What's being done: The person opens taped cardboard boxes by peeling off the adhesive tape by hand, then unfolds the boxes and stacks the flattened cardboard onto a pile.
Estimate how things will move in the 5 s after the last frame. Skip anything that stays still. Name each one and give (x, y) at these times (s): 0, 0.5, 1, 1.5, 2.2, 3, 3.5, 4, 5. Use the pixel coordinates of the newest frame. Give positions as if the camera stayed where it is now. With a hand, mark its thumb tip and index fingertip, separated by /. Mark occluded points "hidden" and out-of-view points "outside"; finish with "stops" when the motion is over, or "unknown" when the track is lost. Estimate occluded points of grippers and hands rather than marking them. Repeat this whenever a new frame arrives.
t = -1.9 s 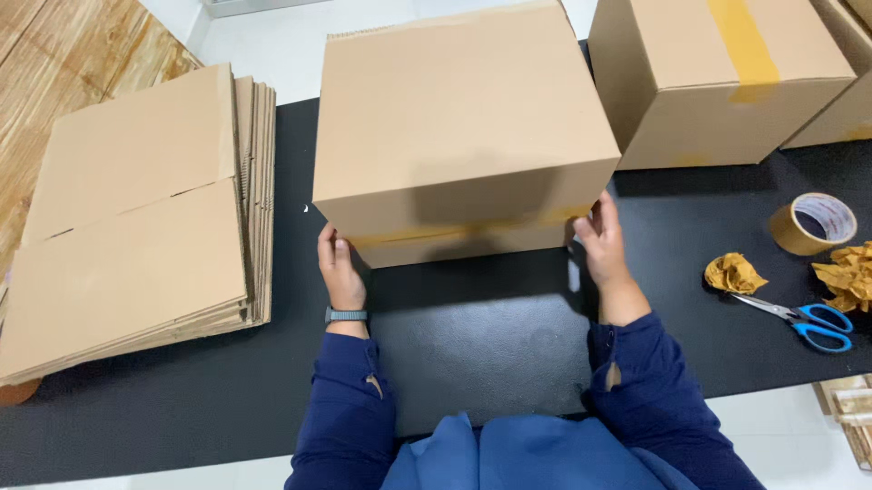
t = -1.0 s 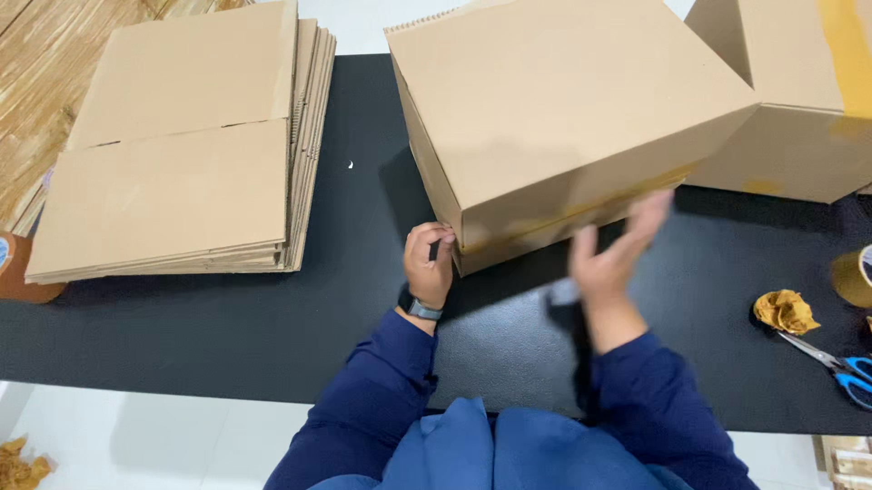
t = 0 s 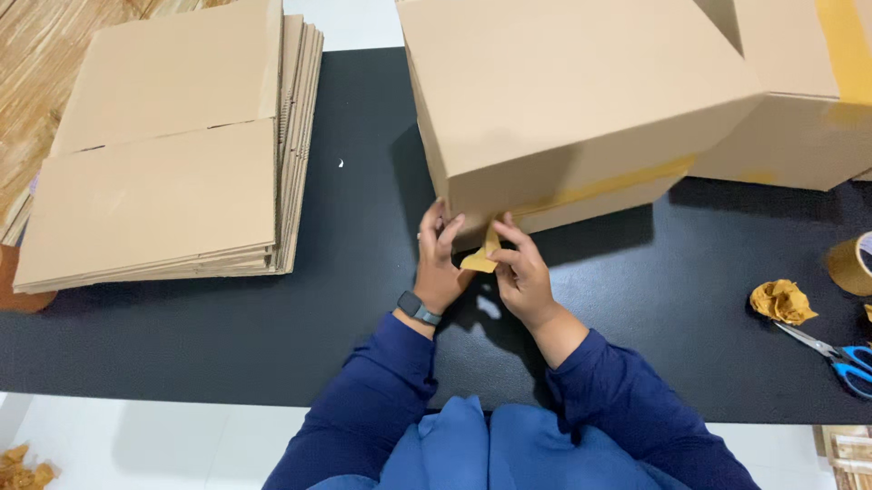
cardboard box: (572, 116) (577, 121) (595, 106) (525, 94) (509, 89) (510, 83) (500, 96) (491, 82) (472, 91)
strip of yellow-brown packing tape: (579, 195) (589, 226) (618, 208) (584, 163) (669, 172) (642, 169) (626, 192) (698, 192) (512, 252)
left hand: (482, 250)/(462, 214) (437, 221)/(425, 192) (526, 194)/(521, 144) (482, 156)/(483, 119) (432, 150)/(431, 110) (425, 145)/(421, 104) (404, 132)/(398, 93) (400, 131)/(394, 87) (513, 244)/(498, 223)
right hand: (495, 257)/(488, 257) (542, 249)/(554, 238) (545, 223)/(557, 202) (524, 197)/(536, 177) (740, 185)/(750, 182) (577, 168)/(638, 150) (621, 185)/(616, 175) (695, 195)/(699, 179) (523, 276)/(512, 236)

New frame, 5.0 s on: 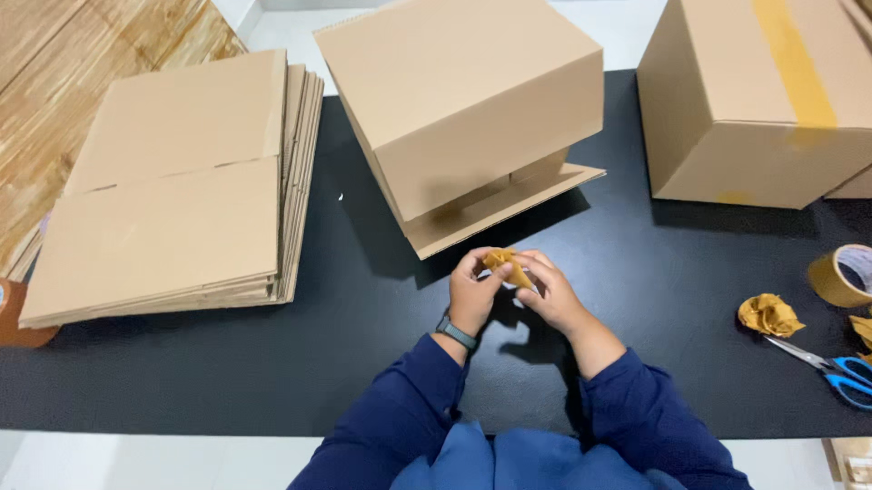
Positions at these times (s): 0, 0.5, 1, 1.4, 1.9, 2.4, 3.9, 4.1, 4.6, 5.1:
cardboard box: (463, 120) (463, 120) (463, 120) (463, 120) (463, 120) (463, 120) (463, 120) (463, 120) (463, 120) (442, 131)
strip of yellow-brown packing tape: (507, 265) (503, 272) (510, 278) (525, 270) (517, 274) (513, 286) (777, 309) (755, 305) (769, 305) (752, 315)
left hand: (509, 265)/(494, 247) (496, 265)/(483, 258) (505, 274)/(496, 264) (502, 277)/(482, 260) (518, 281)/(499, 262) (506, 282)/(507, 289) (529, 300)/(519, 265) (525, 297)/(520, 271) (418, 257)/(403, 248) (407, 249)/(381, 227)
right hand: (519, 294)/(508, 257) (523, 286)/(533, 243) (534, 277)/(538, 272) (549, 265)/(553, 263) (521, 285)/(524, 282) (508, 287)/(509, 275) (769, 322)/(787, 317) (752, 318)/(765, 312) (767, 299)/(772, 287) (515, 178)/(520, 174)

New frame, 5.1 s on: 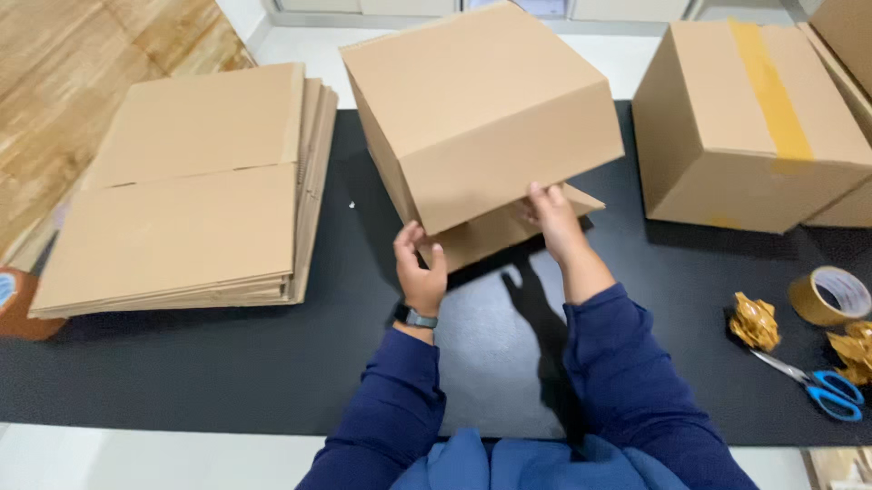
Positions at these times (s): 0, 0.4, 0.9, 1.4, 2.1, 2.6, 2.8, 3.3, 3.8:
cardboard box: (480, 136) (486, 146) (496, 144) (507, 140) (511, 143) (498, 145) (498, 150) (492, 204) (485, 219)
left hand: (434, 248)/(411, 226) (435, 206)/(427, 173) (438, 200)/(441, 181) (485, 232)/(452, 169) (441, 243)/(436, 178) (405, 234)/(398, 167) (390, 231)/(375, 160) (382, 330)/(332, 255) (346, 307)/(325, 293)
right hand: (535, 187)/(538, 184) (563, 172)/(562, 166) (455, 215)/(475, 185) (463, 258)/(467, 260) (533, 193)/(594, 164) (592, 219)/(600, 198) (606, 222)/(607, 207) (624, 251)/(606, 234) (602, 285)/(586, 263)

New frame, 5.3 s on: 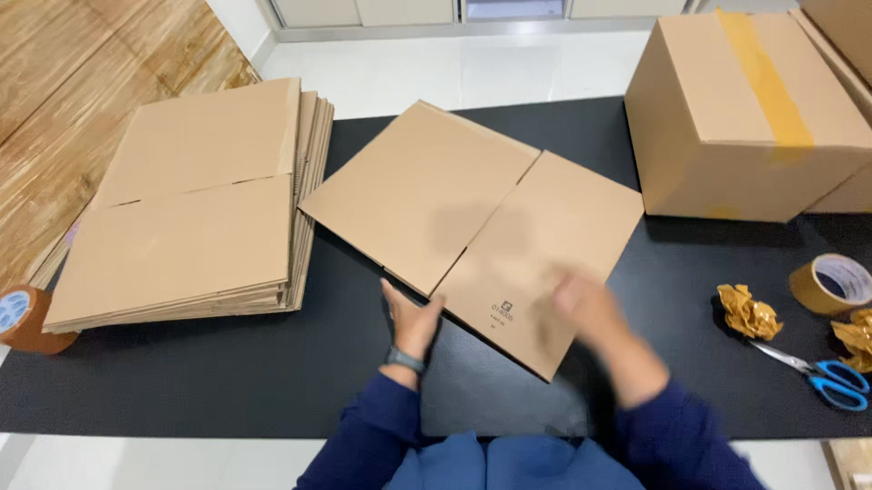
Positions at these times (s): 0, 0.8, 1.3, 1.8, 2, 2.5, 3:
cardboard box: (477, 231) (482, 245) (456, 234) (370, 218) (320, 196) (177, 187) (161, 203)
left hand: (442, 296)/(381, 282) (461, 318)/(435, 294) (345, 281)/(355, 263) (209, 348)/(255, 279) (239, 296)/(242, 291) (97, 281)/(69, 298) (116, 295)/(57, 311)
right hand: (558, 294)/(549, 273) (586, 200)/(609, 196) (586, 268)/(583, 269) (520, 258)/(515, 255) (464, 234)/(461, 238) (325, 198)/(326, 203) (281, 210)/(291, 218)

